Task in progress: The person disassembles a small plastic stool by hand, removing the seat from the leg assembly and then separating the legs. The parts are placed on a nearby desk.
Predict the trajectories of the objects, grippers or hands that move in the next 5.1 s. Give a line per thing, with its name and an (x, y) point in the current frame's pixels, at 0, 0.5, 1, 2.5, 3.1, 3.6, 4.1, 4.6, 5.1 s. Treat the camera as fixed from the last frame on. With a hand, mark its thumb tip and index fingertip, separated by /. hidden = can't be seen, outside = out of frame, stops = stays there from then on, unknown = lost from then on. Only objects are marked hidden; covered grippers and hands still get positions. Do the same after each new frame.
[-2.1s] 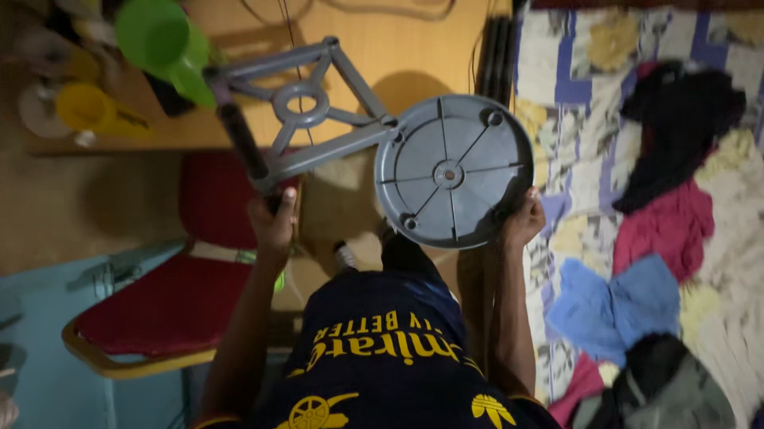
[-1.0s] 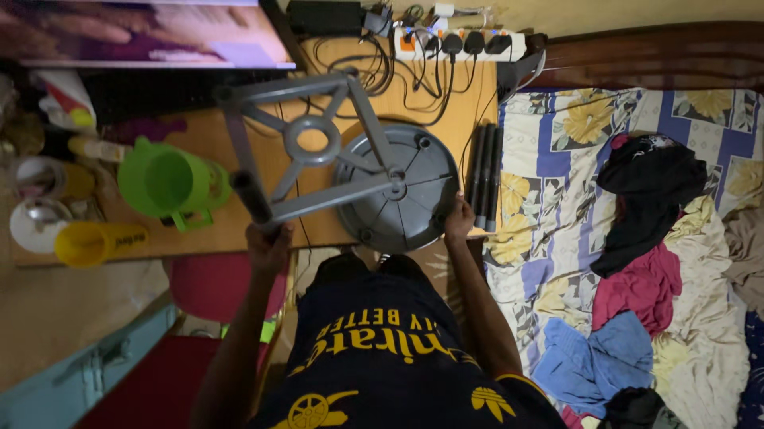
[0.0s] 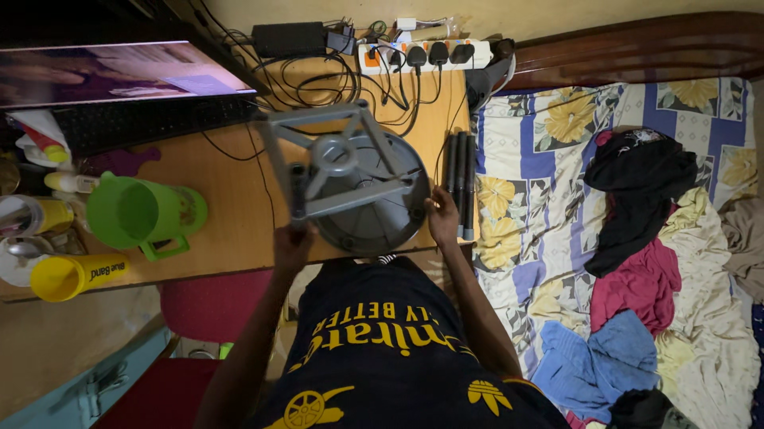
round gray stool seat: (369, 192) (277, 181) stops
square gray plastic brace: (334, 157) (385, 162) (387, 197) (328, 289) (321, 285) (311, 277) (304, 282) (316, 285) (318, 286)
dark stool leg with gray foot: (297, 197) (379, 212) (400, 229) (345, 270) (344, 264) (338, 260) (329, 265) (339, 267) (343, 267)
left hand: (313, 230)/(309, 241) (377, 246)/(369, 243) (380, 285)/(370, 271) (329, 313)/(330, 315) (330, 310)/(330, 315) (320, 303)/(319, 306) (314, 312)/(311, 310) (315, 307)/(311, 318) (317, 308)/(312, 323)
right hand: (427, 199)/(434, 186) (367, 253)/(365, 236) (391, 265)/(386, 259) (403, 296)/(405, 279) (406, 279)/(403, 265) (404, 285)/(401, 267) (389, 298)/(390, 278) (389, 295)/(392, 278) (390, 303)/(396, 283)

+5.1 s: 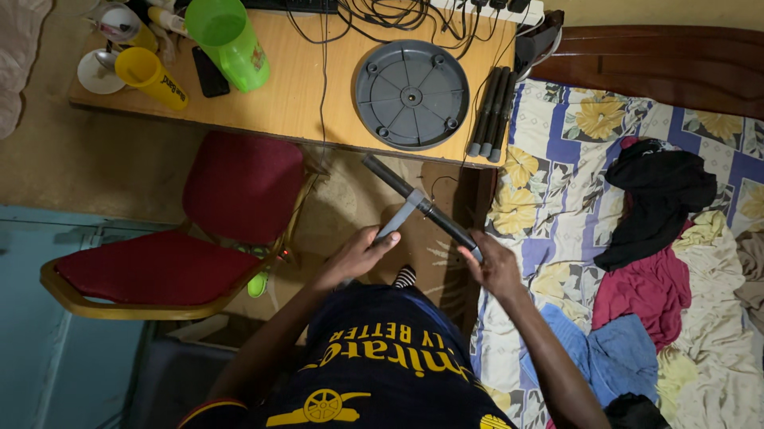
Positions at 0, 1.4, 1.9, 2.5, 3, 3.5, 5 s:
square gray plastic brace: (399, 217) (382, 202) (389, 200) stops
left hand: (397, 236)/(383, 250) (389, 232)/(375, 239) (390, 219)/(377, 232) (394, 220)/(383, 228) (397, 226)/(383, 233) (396, 229)/(384, 236) (400, 228)/(387, 238)
right hand: (461, 250)/(465, 235) (452, 240)/(455, 242) (464, 236)/(471, 221) (482, 231)/(479, 217) (484, 225)/(482, 211) (488, 225)/(484, 213) (496, 216)/(481, 216)

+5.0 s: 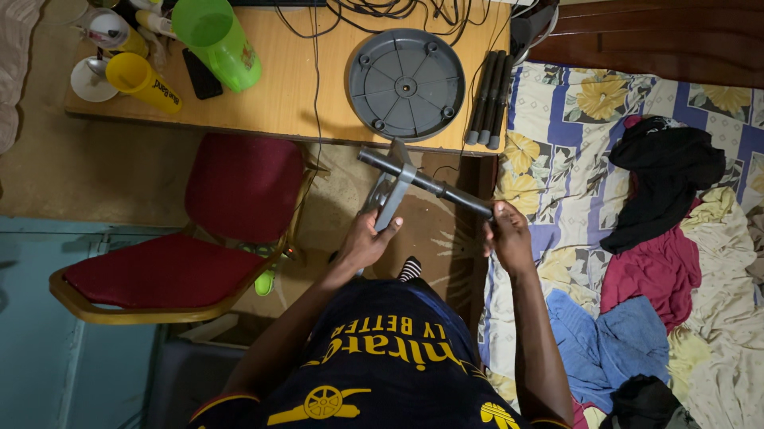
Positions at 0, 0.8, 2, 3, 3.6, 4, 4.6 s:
dark stool leg with gray foot: (431, 186) (437, 186) (434, 183) (436, 189) (438, 195) stops
right hand: (498, 206)/(482, 206) (499, 212)/(491, 204) (492, 211)/(494, 199) (498, 215)/(493, 207) (499, 214)/(484, 208) (498, 217)/(487, 211) (486, 224)/(490, 211)

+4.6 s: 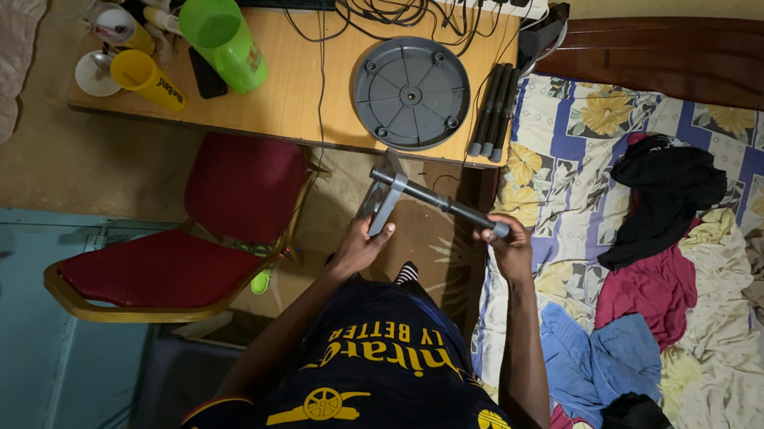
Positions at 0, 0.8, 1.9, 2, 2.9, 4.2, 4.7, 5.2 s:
right hand: (485, 230)/(489, 217) (496, 221)/(484, 214) (492, 226)/(493, 218) (498, 221)/(491, 219) (497, 216)/(496, 212) (500, 223)/(498, 216) stops

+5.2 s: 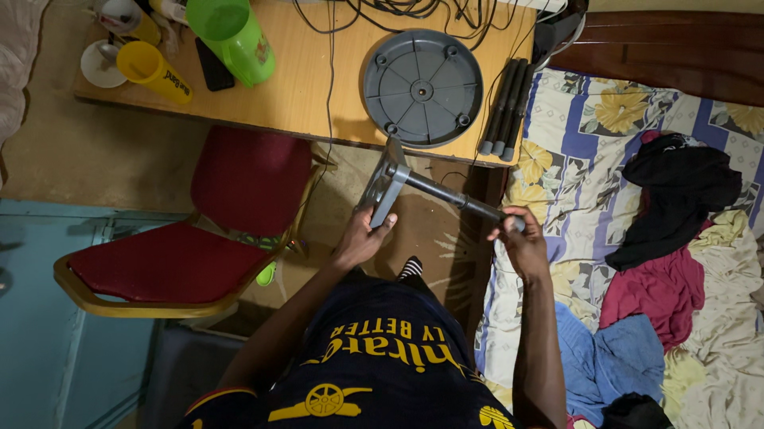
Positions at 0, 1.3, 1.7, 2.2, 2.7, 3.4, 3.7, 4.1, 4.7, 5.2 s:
square gray plastic brace: (382, 186) (389, 181) (387, 181) (384, 177) (379, 180) (374, 174) (386, 172) (389, 158) (387, 161) (393, 153)
dark stool leg with gray foot: (461, 200) (468, 201) (467, 202) (464, 198) (461, 195) (459, 197) (464, 227) (465, 228) (459, 193) (459, 185)
left hand: (395, 216)/(388, 220) (402, 215)/(392, 223) (399, 214)/(391, 219) (395, 213)/(388, 219) (388, 208)/(379, 216) (386, 211)/(382, 213) (389, 217)/(380, 218) (398, 212)/(394, 207) (403, 190)/(397, 183) (396, 181)/(389, 175)
right hand: (508, 219)/(503, 211) (512, 224)/(511, 217) (519, 217)/(508, 217) (515, 219)/(508, 213) (527, 210)/(509, 208) (521, 211)/(503, 216) (499, 262)/(489, 265) (468, 260)/(479, 270) (465, 237)/(473, 238) (477, 235)/(485, 234)

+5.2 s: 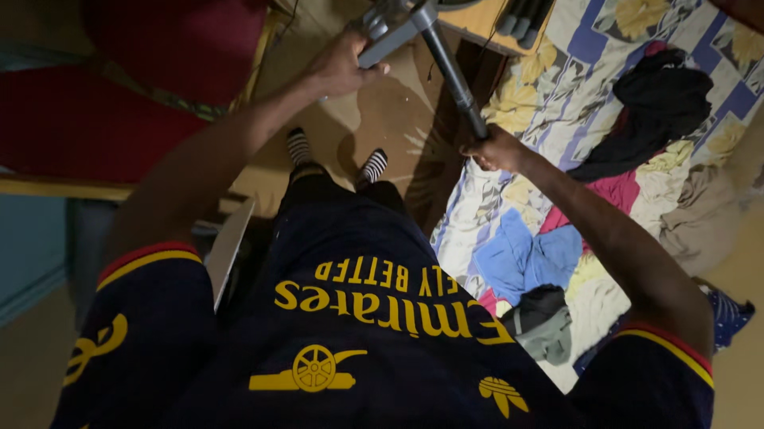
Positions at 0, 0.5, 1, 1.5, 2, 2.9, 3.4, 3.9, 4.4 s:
square gray plastic brace: (388, 24) (378, 50) (378, 40) (365, 68) (390, 64) (366, 15) (355, 50) (372, 31) (406, 22)
dark stool leg with gray foot: (457, 86) (460, 78) (460, 79) (442, 141) (458, 153) (498, 85) (498, 87) (508, 79) (576, 65)
left hand: (385, 66)/(376, 56) (375, 79)/(367, 70) (376, 81)/(371, 74) (358, 129)/(355, 121) (373, 137)/(361, 142) (281, 21)/(297, 19) (305, 44)/(291, 66) (318, 34)/(317, 45) (359, 24)/(350, 39)
right hand: (464, 150)/(472, 151) (472, 137)/(482, 140) (474, 122)/(488, 134) (462, 179)/(467, 175) (487, 207)/(498, 209) (457, 145)/(462, 157) (445, 141)/(450, 156) (455, 135)/(456, 143) (524, 138)/(516, 139)

